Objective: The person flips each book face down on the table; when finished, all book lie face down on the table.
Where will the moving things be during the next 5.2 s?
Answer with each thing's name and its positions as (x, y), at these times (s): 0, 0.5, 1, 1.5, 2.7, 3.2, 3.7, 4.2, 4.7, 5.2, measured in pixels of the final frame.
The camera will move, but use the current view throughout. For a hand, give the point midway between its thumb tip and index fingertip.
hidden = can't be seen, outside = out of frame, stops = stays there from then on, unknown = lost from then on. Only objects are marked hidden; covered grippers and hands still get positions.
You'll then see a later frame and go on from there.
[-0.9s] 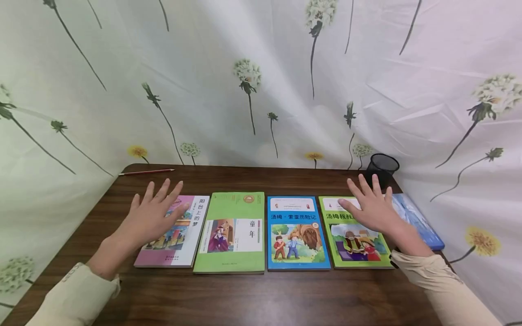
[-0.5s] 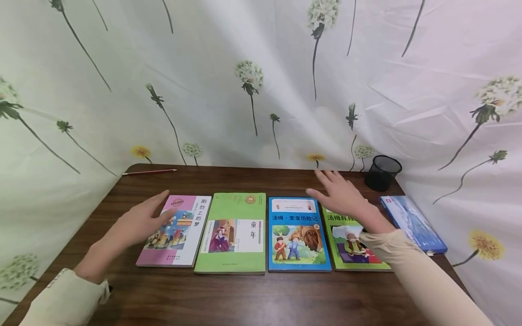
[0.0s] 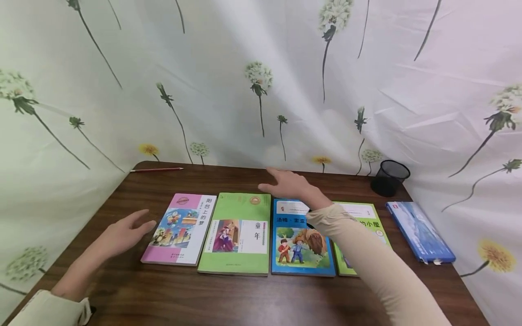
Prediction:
left hand: (140, 216) (136, 229) (134, 236) (130, 243) (120, 247) (127, 248) (142, 245) (136, 236) (132, 231) (138, 231)
right hand: (253, 178) (213, 184) (203, 194) (196, 199) (193, 204) (194, 204) (194, 203) (194, 202) (193, 190) (170, 188)

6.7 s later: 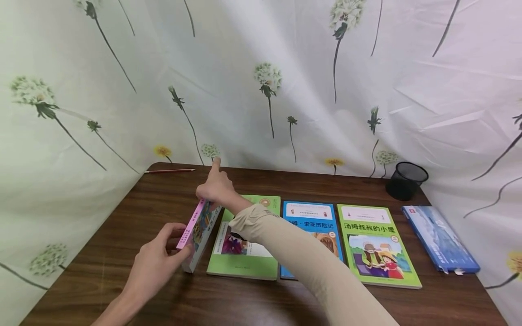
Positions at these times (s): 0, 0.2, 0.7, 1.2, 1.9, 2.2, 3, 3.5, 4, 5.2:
pink book: (200, 229) (197, 229) (196, 215) (189, 214) (186, 214) (185, 217) (183, 227) stops
left hand: (182, 237) (184, 237) (181, 229) (164, 236) (153, 233) (147, 232) (142, 233) (143, 233) (143, 235) (140, 240)
right hand: (200, 173) (202, 173) (201, 168) (198, 167) (198, 172) (195, 177) (197, 190) (197, 193) (197, 194) (204, 193)

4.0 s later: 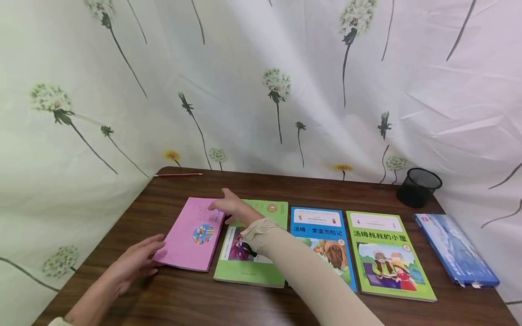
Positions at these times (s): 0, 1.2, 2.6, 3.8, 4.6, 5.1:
left hand: (152, 238) (149, 244) (151, 244) (198, 252) (199, 263) (198, 260)
right hand: (205, 198) (212, 197) (211, 199) (265, 197) (269, 201) (269, 202)

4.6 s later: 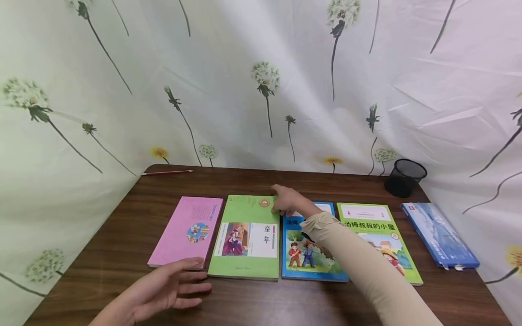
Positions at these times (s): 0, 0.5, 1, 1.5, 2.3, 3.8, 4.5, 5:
light green book titled 童年: (246, 236) (246, 236) (246, 236) (247, 234) (243, 229) (245, 231) (254, 230) (261, 230)
left hand: (191, 261) (190, 258) (195, 261) (202, 257) (204, 242) (221, 230) (234, 231) (246, 231)
right hand: (260, 197) (261, 197) (261, 196) (261, 196) (254, 193) (225, 169) (239, 161) (248, 160)

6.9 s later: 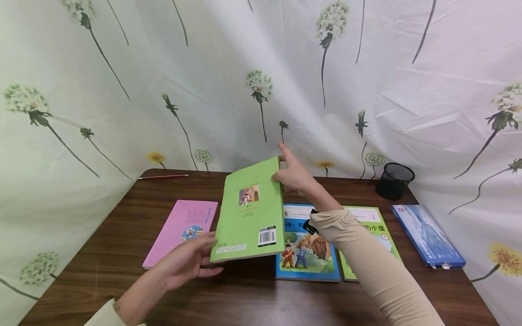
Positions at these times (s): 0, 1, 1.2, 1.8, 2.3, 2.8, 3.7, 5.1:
light green book titled 童年: (250, 210) (245, 222) (244, 224) (245, 230) (241, 235) stops
left hand: (209, 234) (200, 237) (199, 237) (196, 241) (194, 245) (195, 244) (193, 243) (191, 260)
right hand: (266, 159) (261, 178) (261, 181) (260, 190) (256, 194) (255, 194) (255, 194) (255, 199)

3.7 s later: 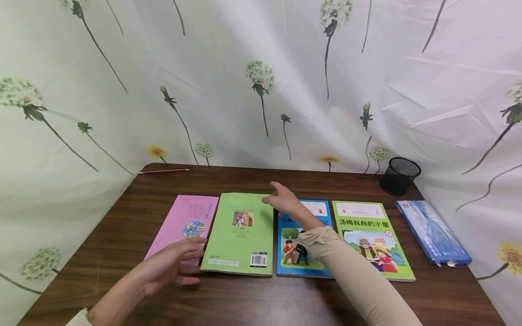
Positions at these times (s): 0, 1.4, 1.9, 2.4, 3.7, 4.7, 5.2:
left hand: (193, 240) (190, 257) (189, 257) (189, 259) (190, 258) (204, 250) (248, 245)
right hand: (256, 190) (256, 195) (255, 195) (255, 195) (256, 194) (270, 191) (291, 194)

